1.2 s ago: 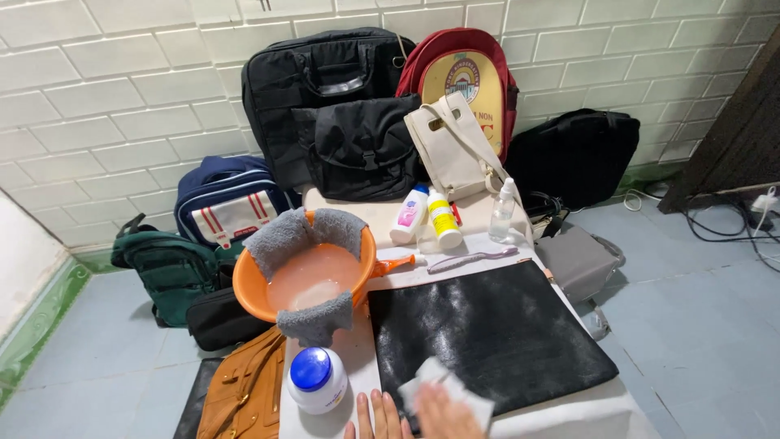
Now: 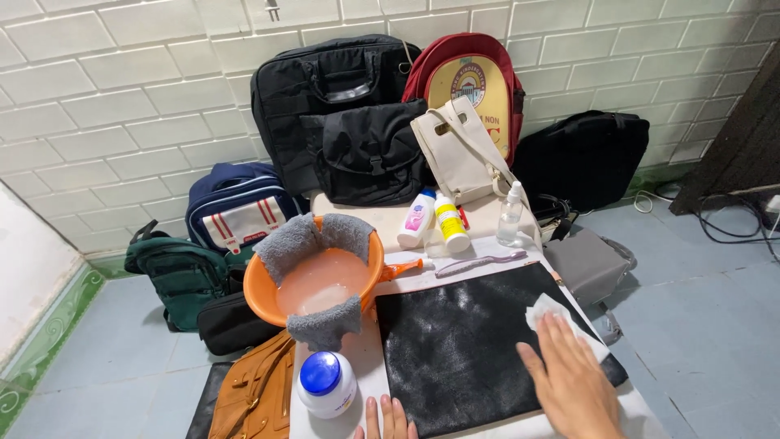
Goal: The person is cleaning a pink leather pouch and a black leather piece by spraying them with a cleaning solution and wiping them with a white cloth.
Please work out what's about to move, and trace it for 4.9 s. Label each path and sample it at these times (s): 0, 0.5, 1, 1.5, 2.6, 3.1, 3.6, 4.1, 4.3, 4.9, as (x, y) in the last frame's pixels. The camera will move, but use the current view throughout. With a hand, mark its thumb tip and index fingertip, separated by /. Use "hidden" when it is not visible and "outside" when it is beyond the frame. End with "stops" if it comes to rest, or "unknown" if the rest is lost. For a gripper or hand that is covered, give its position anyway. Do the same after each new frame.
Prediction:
white wiping cloth: (563, 329) (427, 341) (425, 394) (400, 333) (419, 309) (431, 407) (394, 365) (504, 307) (440, 400) (457, 414)
left hand: (410, 424)/(396, 400) (414, 425)/(396, 402) (414, 432)/(391, 402) (422, 435)/(383, 405) (404, 426)/(397, 406) (400, 421)/(386, 411) (403, 421)/(387, 408) (432, 433)/(390, 409) (408, 425)/(402, 411) (406, 435)/(399, 406)
right hand: (524, 348)/(543, 319) (405, 382)/(406, 341) (412, 438)/(403, 404) (369, 369)/(377, 344) (391, 331)/(397, 302) outside/(407, 425) (379, 413)/(370, 368) (474, 336)/(484, 302) outside/(419, 411) outside/(431, 427)

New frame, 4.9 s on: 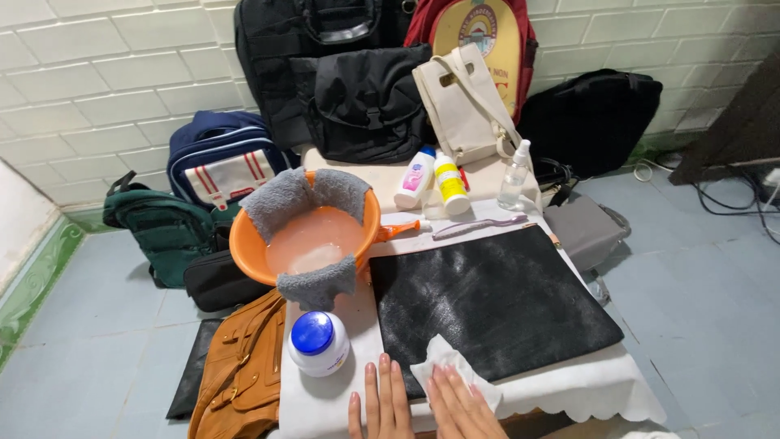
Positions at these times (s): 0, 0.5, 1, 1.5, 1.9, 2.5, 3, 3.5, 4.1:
white wiping cloth: (453, 374) (536, 335) (595, 318) (564, 297) (433, 347) (482, 278) (449, 300) (537, 246) (523, 237)
left hand: (402, 392)/(396, 366) (440, 416)/(399, 368) (439, 419)/(399, 366) (442, 420)/(400, 368) (404, 395)/(399, 366) (433, 407)/(397, 369) stops
right hand: (435, 426)/(427, 385) (494, 370)/(517, 331) (546, 329)/(577, 309) (531, 317)/(543, 285) (392, 412)/(410, 352) (447, 312)/(462, 275) (421, 344)/(429, 303) (494, 260)/(525, 236) (479, 248)/(510, 227)

